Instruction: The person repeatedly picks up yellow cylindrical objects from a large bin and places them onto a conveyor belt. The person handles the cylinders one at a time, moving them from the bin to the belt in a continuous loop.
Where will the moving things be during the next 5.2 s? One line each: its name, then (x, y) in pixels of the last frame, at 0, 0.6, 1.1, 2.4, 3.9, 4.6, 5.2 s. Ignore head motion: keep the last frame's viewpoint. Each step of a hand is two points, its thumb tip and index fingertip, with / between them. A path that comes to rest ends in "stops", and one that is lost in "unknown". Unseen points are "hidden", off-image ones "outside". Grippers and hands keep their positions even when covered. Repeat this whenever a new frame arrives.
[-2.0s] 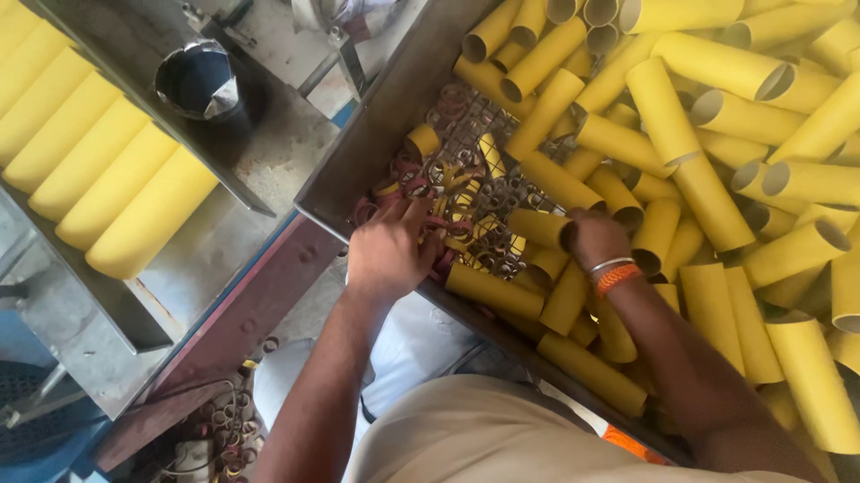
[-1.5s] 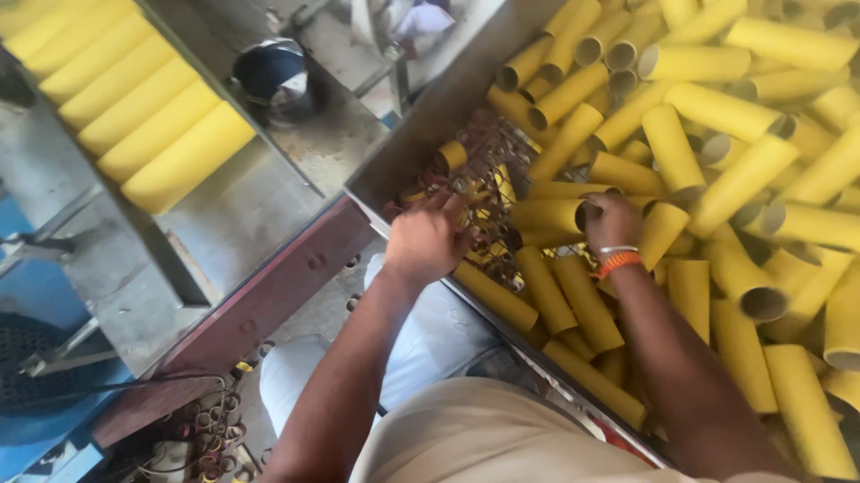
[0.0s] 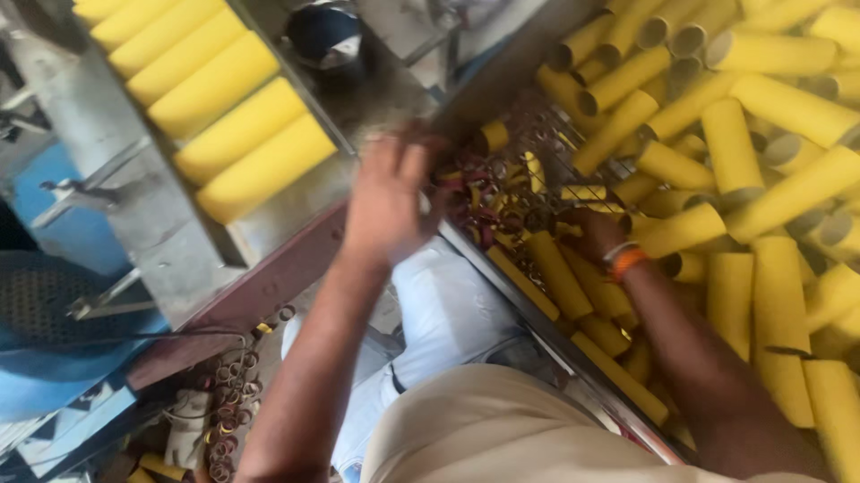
pair of yellow tubes: (589, 217) (583, 219) (442, 183) (269, 173) (209, 96) stops
pair of yellow tubes: hidden hidden hidden hidden (548, 227) (325, 185) (282, 166)
left hand: (434, 197)/(431, 147) (511, 214)/(508, 182) (427, 198)/(397, 122) (332, 203)/(305, 150) (540, 242)/(525, 144) (319, 168)/(278, 131) (309, 191)/(300, 143)
right hand: (561, 237)/(557, 214) (572, 254)/(557, 238) (514, 110)/(502, 80) (561, 194)/(562, 179) (593, 201)/(586, 171) (399, 161)/(399, 127) (521, 171)/(523, 149)

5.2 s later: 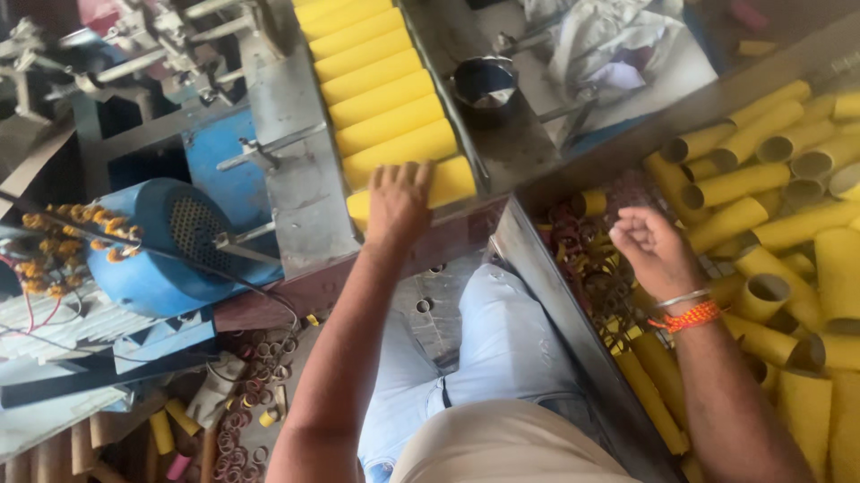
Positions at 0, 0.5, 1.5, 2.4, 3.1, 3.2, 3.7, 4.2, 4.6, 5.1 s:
pair of yellow tubes: (406, 173) (392, 96) stops
pair of yellow tubes: hidden (660, 321) (648, 187) (404, 162) (378, 124) stops
pair of yellow tubes: hidden hidden hidden hidden (687, 291) (689, 281) (640, 275) (641, 298) (550, 132) (390, 169)
left hand: (420, 200)/(428, 159) (556, 231)/(572, 198) (594, 260)/(566, 182) (462, 203)/(458, 173) (605, 247)/(602, 220) (608, 245)/(604, 218) (598, 243)/(594, 224) (592, 272)/(602, 237) (527, 220)/(513, 152) (378, 190)/(369, 166)
right hand: (613, 233)/(618, 215) (612, 324)/(606, 317) (724, 170)/(739, 142) (572, 171)/(574, 156) (598, 283)/(603, 263) (617, 280)/(618, 261) (670, 282)/(680, 257) (669, 270)/(664, 253) (639, 106)/(670, 70) (442, 132)/(446, 112)

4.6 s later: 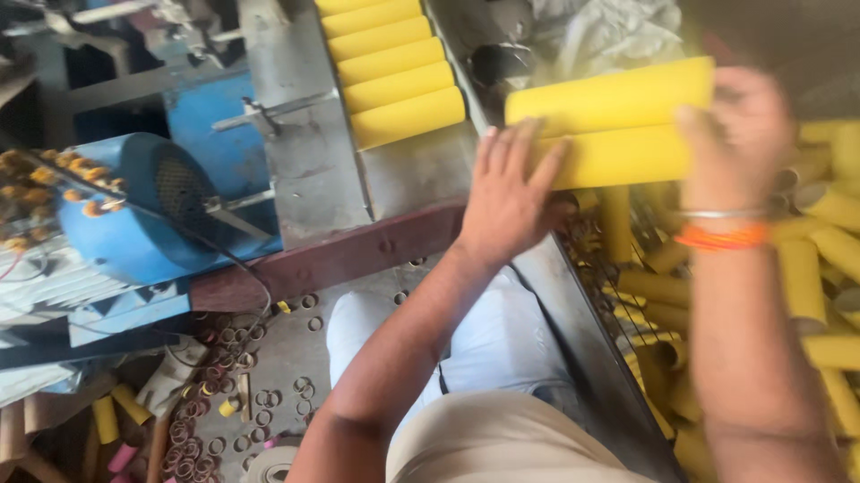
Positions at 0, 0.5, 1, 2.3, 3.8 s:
pair of yellow tubes: (611, 125) (427, 151) (419, 64) stops
pair of yellow tubes: hidden hidden (657, 241) (681, 240) (434, 119)
left hand: (563, 213)/(561, 145) (405, 173)/(399, 148) (568, 209)/(573, 197) (628, 264)/(628, 219) (590, 255)/(609, 214)
right hand: (685, 114)/(718, 84) (476, 123)/(483, 104) (636, 269)/(647, 256) (705, 267)/(696, 255) (635, 302)/(641, 291)

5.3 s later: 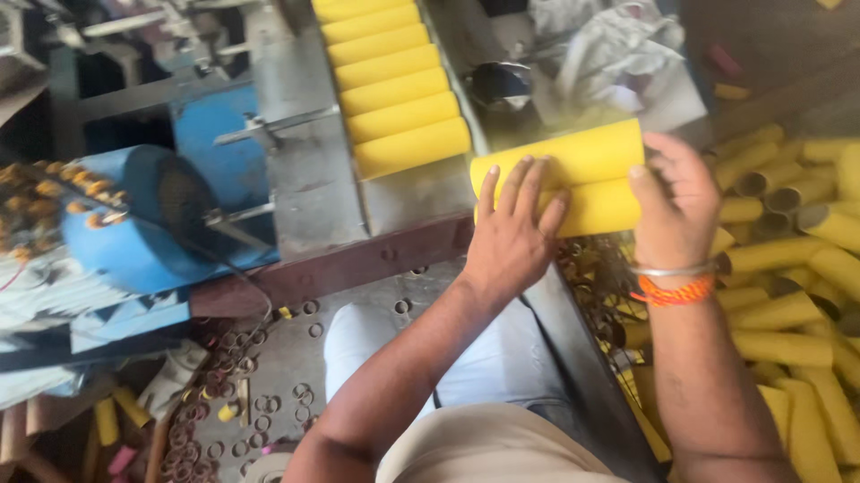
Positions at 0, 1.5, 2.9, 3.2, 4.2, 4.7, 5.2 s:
pair of yellow tubes: (564, 185) (402, 133) stops
pair of yellow tubes: hidden (635, 336) (674, 250) (564, 161) (384, 143) stops
left hand: (550, 231)/(564, 189) (586, 286)/(595, 249) (632, 276)/(629, 208) (566, 247)/(546, 171) (515, 229)/(516, 189) (561, 248)/(565, 237) (573, 246)/(568, 225)
right hand: (634, 170)/(646, 136) (595, 341)/(598, 323) (752, 246)/(744, 237) (647, 151)/(646, 140) (591, 275)/(595, 264) (569, 248)/(587, 221) (585, 267)/(607, 258)

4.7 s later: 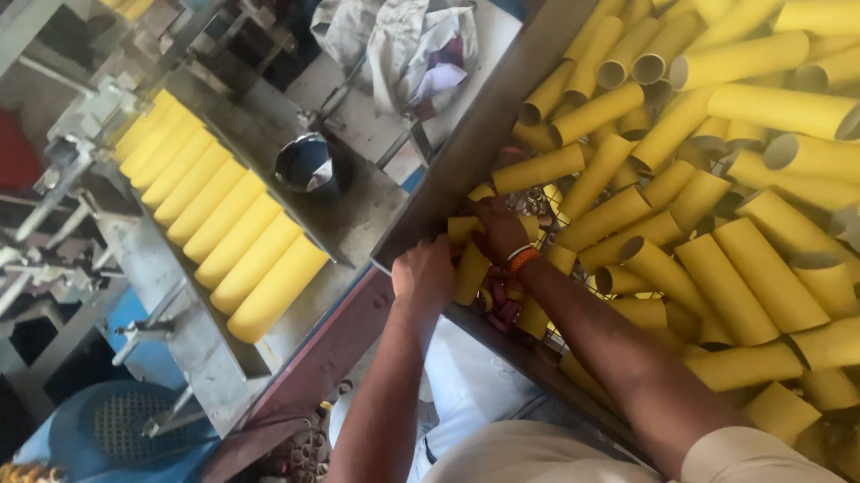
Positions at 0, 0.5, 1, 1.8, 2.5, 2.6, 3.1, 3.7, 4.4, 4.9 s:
pair of yellow tubes: (469, 252) (488, 244) (507, 218) (258, 287) (214, 277) stops
pair of yellow tubes: hidden hidden hidden hidden hidden (546, 244) (569, 220) (496, 231) (265, 292) (258, 299)
left hand: (446, 259)/(447, 244) (453, 253)/(441, 233) (449, 254)/(434, 220) (299, 315)/(250, 286) (453, 270)/(419, 225) (451, 281)/(429, 243) (452, 279)/(435, 244) (452, 285)/(416, 231) (271, 345)/(239, 316) (250, 337)/(239, 318)
right hand: (480, 231)/(478, 198) (517, 226)/(533, 204) (536, 191)/(547, 170) (267, 243)/(258, 231) (516, 258)/(522, 237) (524, 260)/(529, 234) (579, 212)/(572, 193) (546, 196)/(544, 171) (284, 245)/(271, 222) (295, 235)/(288, 216)

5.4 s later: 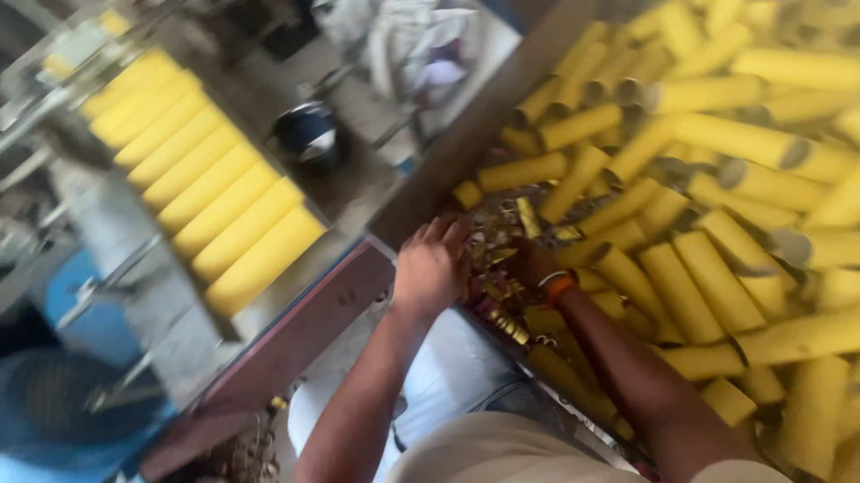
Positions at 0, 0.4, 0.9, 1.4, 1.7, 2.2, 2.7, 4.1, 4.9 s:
pair of yellow tubes: (548, 178) (569, 165) (536, 183) (481, 219) (295, 271) (242, 264) (214, 239) stops
pair of yellow tubes: hidden hidden hidden hidden hidden hidden hidden (522, 187) (484, 196)
left hand: (465, 253)/(464, 224) (480, 271)/(484, 250) (483, 274)/(481, 230) (504, 249)/(460, 199) (388, 262)/(366, 226) (266, 278)/(257, 261) (379, 273)/(397, 191) (546, 352)/(525, 275) (461, 257)/(406, 183)
right hand: (508, 262)/(510, 237) (563, 181)/(590, 145) (539, 190)/(546, 174) (566, 163)/(567, 151) (419, 158)/(415, 135) (299, 185)/(300, 180) (401, 297)/(351, 223) (534, 155)/(543, 142) (549, 159)/(547, 143)

